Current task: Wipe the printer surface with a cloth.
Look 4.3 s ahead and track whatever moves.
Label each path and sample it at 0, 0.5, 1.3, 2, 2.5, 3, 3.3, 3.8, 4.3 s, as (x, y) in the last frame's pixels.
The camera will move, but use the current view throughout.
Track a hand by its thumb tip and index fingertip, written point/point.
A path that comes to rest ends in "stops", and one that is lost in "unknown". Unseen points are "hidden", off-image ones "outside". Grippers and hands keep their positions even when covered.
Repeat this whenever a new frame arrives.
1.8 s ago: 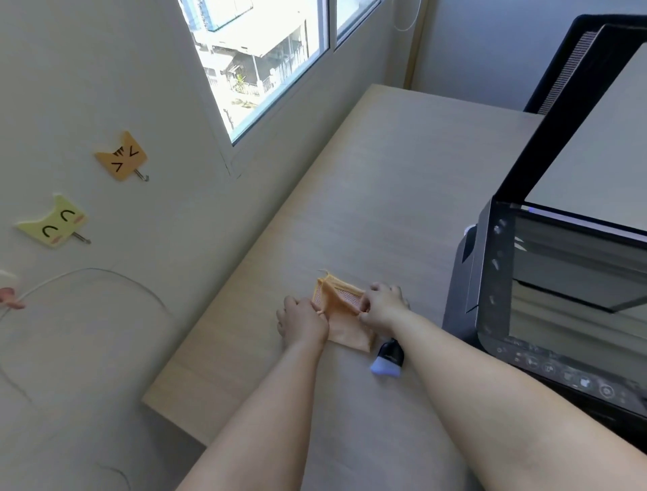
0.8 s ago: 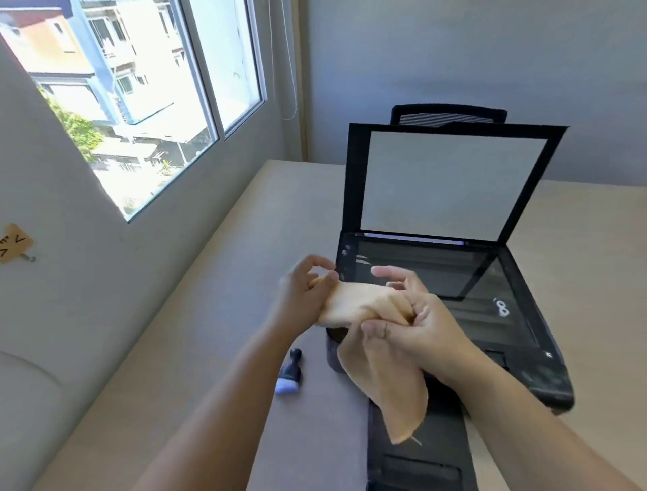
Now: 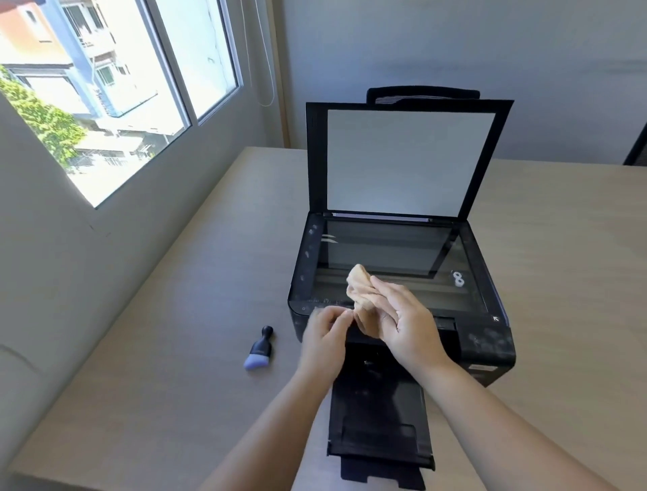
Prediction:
light orange cleaning cloth: (365, 298) (357, 309) (350, 315) (347, 310) (299, 281) (304, 261) (308, 240) (308, 240) (304, 298)
left hand: (347, 309)/(360, 314) (301, 299)/(302, 290) (290, 271)/(297, 264) (283, 255)/(299, 257) (277, 246)/(299, 247) (290, 243)/(310, 244) (293, 239)/(306, 237) (288, 238)/(304, 236) (289, 245)/(296, 244)
right hand: (380, 310)/(369, 278) (336, 327)/(334, 295) (344, 326)/(331, 310) (340, 312)/(335, 303) (297, 262)/(291, 254) (299, 244)/(296, 241) (307, 224)/(303, 225) (303, 233)/(299, 226) (294, 337)/(295, 300)

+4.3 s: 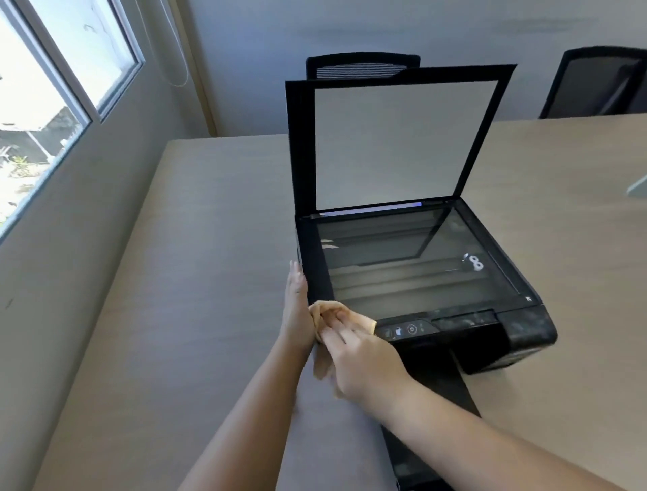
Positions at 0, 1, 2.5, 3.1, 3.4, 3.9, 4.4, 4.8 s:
light orange cleaning cloth: (334, 328) (479, 325) (533, 348) (547, 329) (541, 323) (538, 318) (505, 269) (515, 281)
left hand: (301, 268)/(299, 261) (431, 324)/(416, 284) (483, 313)/(463, 273) (497, 304)/(481, 266) (481, 312)/(477, 269) (500, 300)/(487, 266) (499, 285)/(476, 251) (496, 277)/(470, 246)
right hand: (335, 378)/(322, 333) (489, 345)/(471, 323) (543, 350)/(536, 321) (509, 344)/(499, 320) (504, 328)/(491, 314) (502, 326)/(482, 306) (520, 281)/(502, 279) (525, 289)/(508, 288)

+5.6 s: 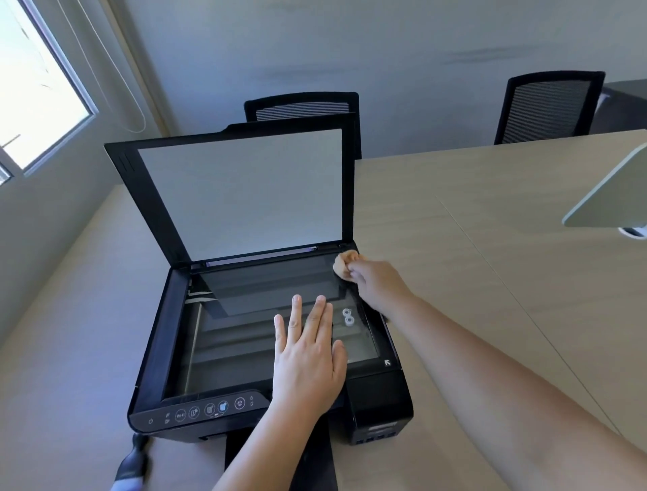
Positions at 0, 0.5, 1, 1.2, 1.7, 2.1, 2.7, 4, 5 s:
light orange cleaning cloth: (346, 265) (346, 264) (351, 276) (343, 245) (344, 246) (385, 350) (403, 378) (287, 410) (204, 405)
left hand: (336, 340)/(326, 308) (336, 342)/(323, 313) (336, 344)/(326, 315) (335, 343)/(326, 315) (335, 342)/(326, 316) (336, 338)/(325, 313) (238, 368)/(227, 335) (169, 448)/(136, 348) (146, 443)/(145, 344)
right hand: (359, 272)/(356, 282) (359, 270)/(355, 280) (366, 290)/(352, 288) (360, 260)/(349, 256) (364, 257)/(351, 261) (398, 357)/(383, 357) (380, 408)/(373, 377) (241, 441)/(266, 387) (166, 457)/(176, 407)

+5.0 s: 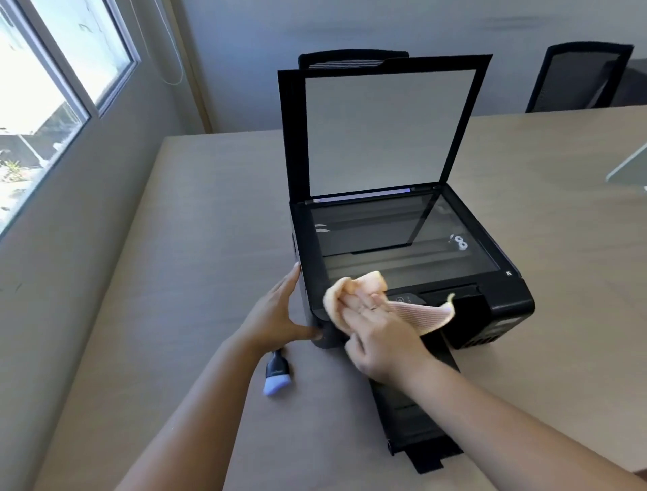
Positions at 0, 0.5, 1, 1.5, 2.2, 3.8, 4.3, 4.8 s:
light orange cleaning cloth: (374, 302) (345, 261) (339, 247) (329, 229) (437, 297) (416, 335) (427, 320) (397, 346)
left hand: (321, 334)/(299, 260) (275, 250)/(291, 247) (286, 248)/(308, 244) (277, 252)/(302, 245) (317, 257)/(299, 238) (367, 293)/(371, 262) (367, 294)/(372, 269) (367, 291)/(370, 268)
right hand: (355, 338)/(341, 307) (290, 265)/(300, 247) (296, 247)/(298, 236) (301, 237)/(298, 230) (428, 324)/(414, 300) (437, 324)/(436, 312) (447, 303)/(428, 310) (395, 311)/(398, 315)

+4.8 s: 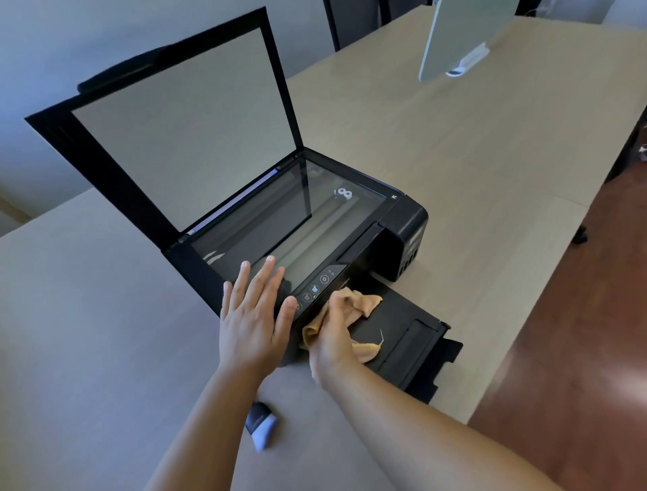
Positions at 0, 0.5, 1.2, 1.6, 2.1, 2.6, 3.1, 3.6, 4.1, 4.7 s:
light orange cleaning cloth: (347, 319) (289, 371) (354, 314) (363, 294) (346, 334) (341, 312) (401, 262) (357, 291) (276, 373) (283, 375)
left hand: (288, 293)/(280, 268) (281, 292)/(280, 267) (282, 291)/(280, 267) (286, 289)/(282, 265) (284, 289)/(279, 265) (289, 297)/(290, 271) (308, 293)/(294, 276) (294, 351)/(282, 326) (207, 350)/(206, 335) (216, 328)/(232, 307)
right hand: (326, 292)/(332, 290) (321, 301)/(296, 309) (369, 259)/(354, 264) (370, 252)/(357, 258) (337, 288)/(299, 294) (350, 288)/(344, 272) (405, 215)/(413, 213) (352, 264)/(335, 253) (280, 359)/(239, 340) (280, 375)/(245, 359)

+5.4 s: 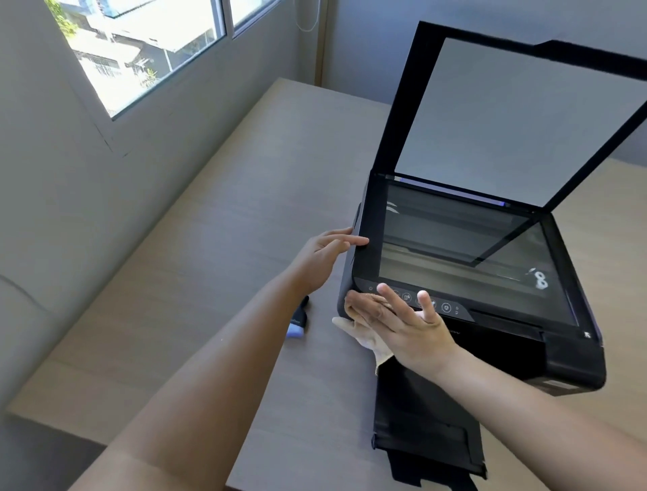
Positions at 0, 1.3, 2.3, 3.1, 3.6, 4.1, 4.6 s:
light orange cleaning cloth: (368, 332) (435, 362) (411, 371) (422, 399) (458, 412) (463, 409) (462, 380)
left hand: (344, 241)/(369, 241) (361, 366)/(361, 356) (351, 357)/(377, 381) (373, 391)/(386, 391) (372, 390)/(381, 387) stops
right hand: (350, 321)/(345, 290) (418, 359)/(420, 330) (414, 383)/(388, 362) (393, 400)/(387, 372) (450, 424)/(447, 392) (466, 427)/(463, 395) (454, 377)/(459, 347)

